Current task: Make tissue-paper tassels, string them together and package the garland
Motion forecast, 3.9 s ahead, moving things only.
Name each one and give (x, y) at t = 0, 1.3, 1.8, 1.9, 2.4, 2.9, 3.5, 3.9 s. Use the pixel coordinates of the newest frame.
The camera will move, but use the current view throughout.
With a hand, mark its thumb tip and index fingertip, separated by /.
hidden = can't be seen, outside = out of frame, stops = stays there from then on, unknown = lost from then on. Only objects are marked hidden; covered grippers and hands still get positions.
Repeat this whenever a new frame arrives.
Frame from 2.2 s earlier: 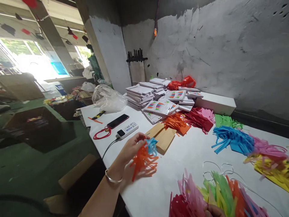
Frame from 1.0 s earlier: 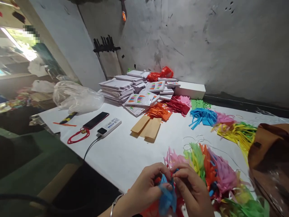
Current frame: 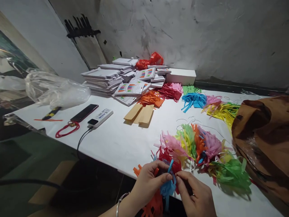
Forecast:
light blue paper tassel: (168, 186) (159, 167) (152, 166) (172, 180) (170, 175) stops
orange paper tassel: (151, 202) (135, 176) (162, 205) (162, 199) (161, 191) (161, 188) (154, 180) (154, 181)
left hand: (174, 176)/(169, 173) (171, 182)/(178, 176) (175, 187)/(179, 156) (174, 179)/(178, 163) (168, 167)/(172, 168) (166, 168)/(171, 166) (166, 172)/(173, 168) (168, 178)/(178, 174)
right hand: (178, 180)/(173, 178) (215, 155)/(216, 156) (176, 173)/(170, 173) (180, 170)/(174, 170) (176, 174)/(173, 181) (176, 172)/(174, 182) (175, 171)/(176, 182) (178, 172)/(175, 167)

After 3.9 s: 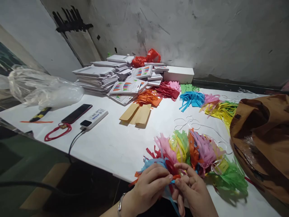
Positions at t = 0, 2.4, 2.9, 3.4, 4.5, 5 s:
multicoloured tassel garland on white string: (194, 157) (174, 131) (172, 135) (176, 133) (169, 133) (168, 136)
left hand: (166, 185)/(176, 180) (207, 155)/(205, 161) (155, 118)/(153, 119) (140, 99)/(146, 102) (209, 177)/(212, 153) unknown

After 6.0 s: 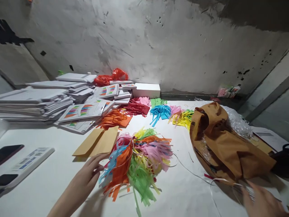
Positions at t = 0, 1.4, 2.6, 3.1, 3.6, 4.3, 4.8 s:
multicoloured tassel garland on white string: (138, 163) (142, 164) (150, 192) (143, 182) (149, 209) (147, 213) outside
left hand: (101, 169)/(109, 157) (128, 156)/(130, 159) (105, 166)/(114, 166) (105, 156)/(113, 155) (106, 154)/(115, 151) (161, 167)/(157, 163) (158, 176)/(159, 177)
right hand: (231, 182)/(233, 180) (168, 164)/(166, 168) unknown

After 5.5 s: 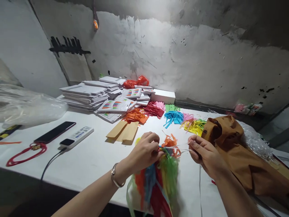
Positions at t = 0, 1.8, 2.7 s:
multicoloured tassel garland on white string: (156, 175) (145, 181) (162, 209)
left hand: (163, 152)/(156, 156) (158, 152)/(163, 159) (169, 182)/(181, 171)
right hand: (190, 140)/(189, 144) (230, 196)/(226, 183) (167, 206)/(167, 174)

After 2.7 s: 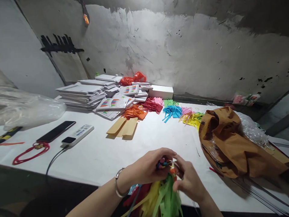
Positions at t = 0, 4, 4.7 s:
multicoloured tassel garland on white string: (160, 192) (132, 144) (144, 143)
left hand: (166, 169)/(177, 158) (137, 144)/(141, 136) (147, 147)/(147, 141)

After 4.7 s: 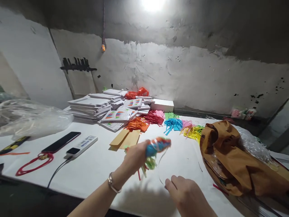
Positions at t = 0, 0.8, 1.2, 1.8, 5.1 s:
multicoloured tassel garland on white string: (149, 154) (169, 202) (169, 210) (171, 175) (134, 161)
left hand: (151, 158)/(152, 152) (157, 199)/(172, 183) (158, 199)/(167, 186) (170, 185)/(172, 165) outside
right hand: (174, 179)/(170, 185) (186, 162)/(181, 163) (174, 176)/(171, 178) (177, 159)/(177, 162) outside

